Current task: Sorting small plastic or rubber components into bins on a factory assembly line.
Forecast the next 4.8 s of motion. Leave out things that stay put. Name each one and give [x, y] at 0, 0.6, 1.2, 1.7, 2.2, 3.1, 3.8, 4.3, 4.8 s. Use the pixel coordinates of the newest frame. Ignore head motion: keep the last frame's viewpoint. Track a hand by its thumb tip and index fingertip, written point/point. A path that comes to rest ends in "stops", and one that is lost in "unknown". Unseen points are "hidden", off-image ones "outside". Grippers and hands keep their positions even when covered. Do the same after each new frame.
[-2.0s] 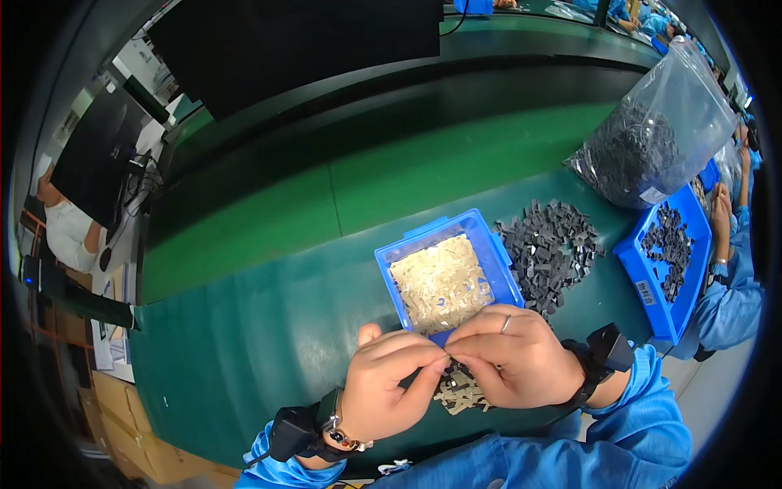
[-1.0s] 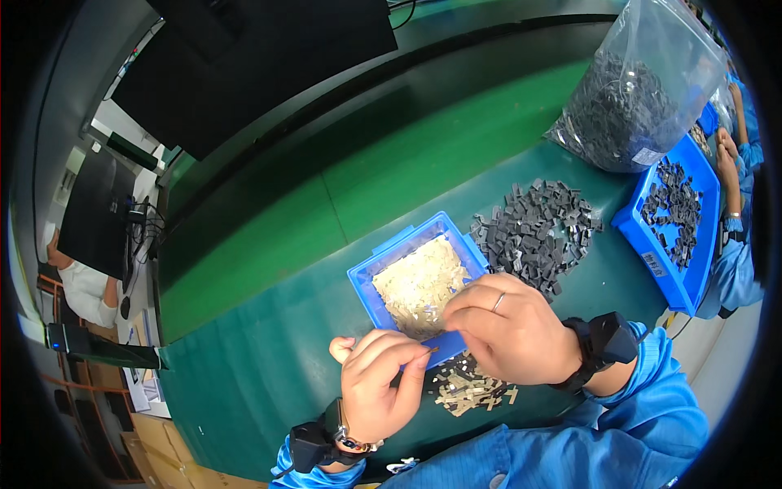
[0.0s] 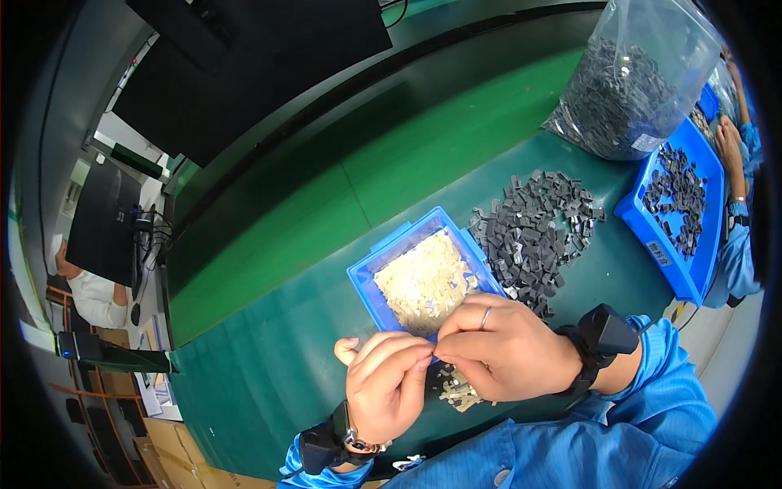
black adhesive strip with tan backing: [434, 356] [439, 332] [429, 370] [429, 366] [437, 367] [452, 367] [445, 356] [445, 356] [441, 370]
small dark gray plastic piece: hidden hidden hidden hidden hidden [461, 371] [451, 355] [451, 355] [444, 376]
left hand: [425, 354]/[426, 353] [399, 337]/[405, 333] [419, 365]/[418, 373] [413, 363]/[414, 369] [413, 376]/[408, 356] [443, 375]/[443, 364] [418, 367]/[432, 353] [423, 362]/[432, 355] [427, 373]/[428, 372]
right hand: [454, 360]/[442, 355] [466, 346]/[452, 339] [462, 377]/[438, 374] [449, 373]/[445, 362] [540, 231]/[541, 217] [463, 366]/[457, 339] [461, 364]/[464, 357] [461, 366]/[465, 361] [454, 385]/[452, 376]

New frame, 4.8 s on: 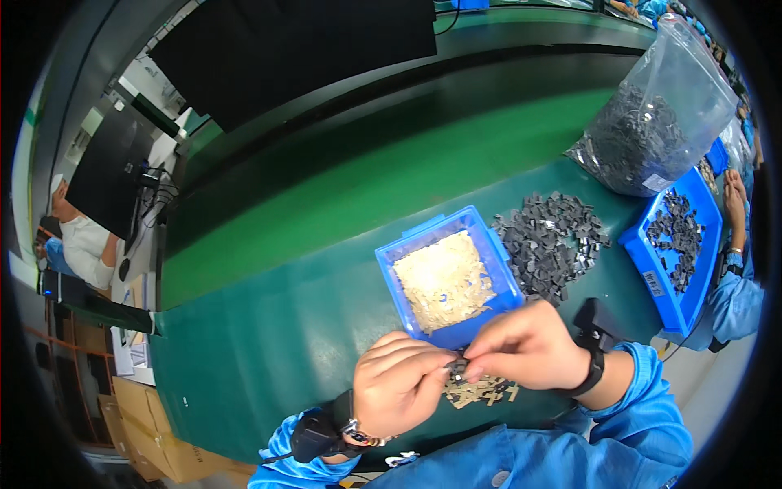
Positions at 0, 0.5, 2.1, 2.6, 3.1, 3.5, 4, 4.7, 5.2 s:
black adhesive strip with tan backing: [458, 358] [483, 357] hidden hidden hidden hidden hidden hidden hidden
small dark gray plastic piece: [461, 364] [490, 359] hidden hidden hidden hidden hidden hidden hidden
black adhesive strip with tan backing: hidden hidden hidden hidden hidden hidden [504, 381] [456, 360] [444, 345]
left hand: [442, 361]/[445, 359] [472, 358]/[469, 352] [430, 360]/[432, 359] [432, 362]/[435, 361] [434, 364]/[437, 363] [434, 362]/[437, 361] [448, 368]/[448, 366] [448, 370]/[450, 361] [436, 352]/[436, 344]
right hand: [471, 373]/[470, 364] [492, 364]/[491, 353] [523, 378]/[520, 369] [526, 381]/[520, 371] [507, 392]/[502, 375] [503, 386]/[507, 377] [512, 381]/[504, 376] [466, 364]/[457, 361] [455, 350]/[456, 343]

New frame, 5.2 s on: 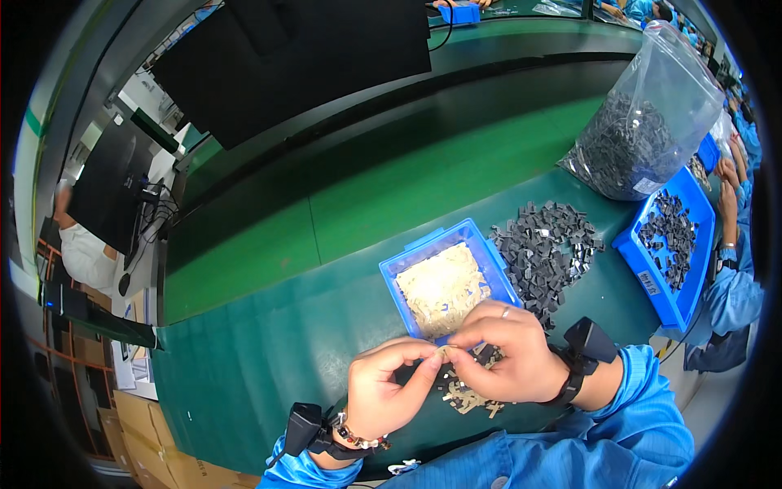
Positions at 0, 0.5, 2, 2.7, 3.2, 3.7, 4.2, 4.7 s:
black adhesive strip with tan backing: [444, 353] [439, 348] [446, 353] [460, 337] [460, 329] [456, 356] [479, 391] [471, 391]
left hand: [436, 361]/[435, 353] [433, 353]/[432, 352] [436, 357]/[435, 352] [409, 341]/[417, 334] [420, 347]/[429, 334] [438, 366]/[444, 358] [470, 396]/[469, 390] [474, 395]/[472, 383]
right hand: [454, 358]/[455, 351] [459, 362]/[446, 344] [457, 357]/[453, 350] [475, 346]/[465, 337] [481, 354]/[467, 338] [481, 364]/[469, 356] [490, 395]/[492, 391] [562, 305]/[569, 283]

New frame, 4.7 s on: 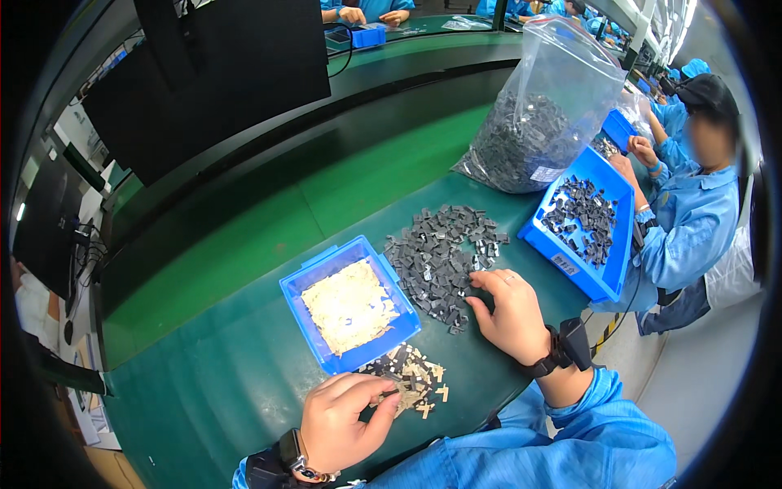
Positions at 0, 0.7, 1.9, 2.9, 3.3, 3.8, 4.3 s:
black adhesive strip with tan backing: [390, 394] [370, 378] [354, 364] [355, 366] [357, 370] [359, 375] [359, 381]
small dark gray plastic piece: hidden [374, 378] [362, 359] [363, 361] [365, 369] [368, 375] [364, 382]
left hand: [394, 398]/[389, 386] [374, 394]/[370, 362] [346, 376]/[343, 369] unknown
right hand: [473, 300]/[475, 279] [391, 381]/[369, 372] [373, 370]/[371, 361] [375, 373]/[372, 365] [372, 372]/[375, 368] [378, 379]/[380, 376] [373, 383]/[375, 380]

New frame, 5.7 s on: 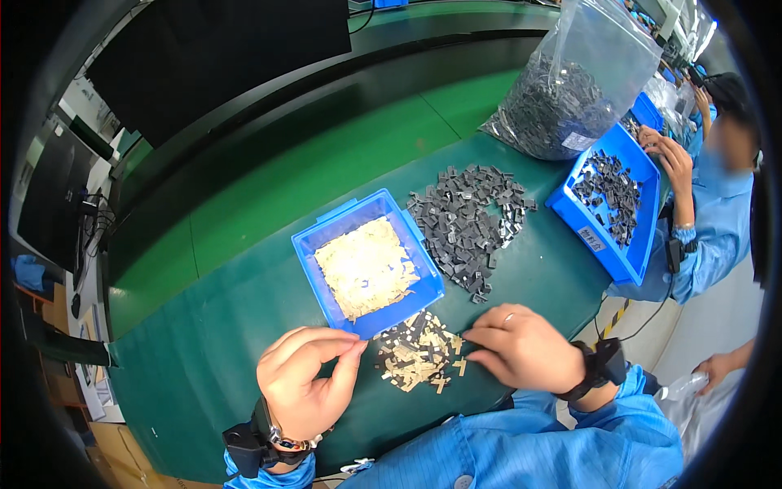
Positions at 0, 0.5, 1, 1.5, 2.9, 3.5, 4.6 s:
black adhesive strip with tan backing: [457, 342] [458, 340] [378, 345] [365, 335] [365, 330] [393, 322] [387, 292]
left hand: [356, 344]/[346, 347] [359, 343]/[349, 347] [377, 355]/[379, 340] [357, 335]/[363, 335] [354, 334]/[356, 330] [383, 333]/[381, 319] [337, 317]/[342, 305]
right hand: [480, 354]/[474, 334] [471, 348]/[472, 343] [393, 340]/[392, 332] [375, 340]/[362, 332] [378, 336]/[372, 330] [407, 322]/[399, 322] [403, 307]/[403, 300]

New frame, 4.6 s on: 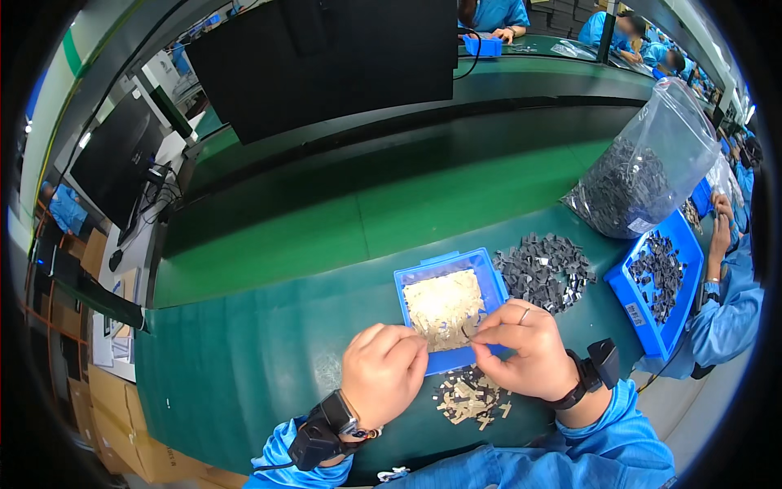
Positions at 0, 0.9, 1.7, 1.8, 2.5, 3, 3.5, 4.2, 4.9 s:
black adhesive strip with tan backing: [467, 334] [470, 391] [464, 382] [465, 377] [437, 352] [444, 357] [441, 361] [470, 378] hidden
small dark gray plastic piece: hidden hidden [549, 331] [537, 351] [457, 351] [455, 356] [449, 360] [476, 378] hidden
left hand: [413, 347]/[423, 338] [463, 404]/[466, 392] [459, 390]/[461, 378] [461, 388]/[464, 373] [412, 358]/[425, 352] [415, 368]/[432, 355] [411, 375]/[429, 361] [451, 377]/[457, 367] [414, 376]/[411, 381]
right hand: [476, 348]/[478, 343] [479, 393]/[482, 387] [551, 339]/[554, 308] [539, 356]/[541, 313] [458, 362]/[457, 360] [459, 366]/[457, 359] [453, 371]/[453, 366] [482, 379]/[487, 353] [534, 357]/[539, 361]

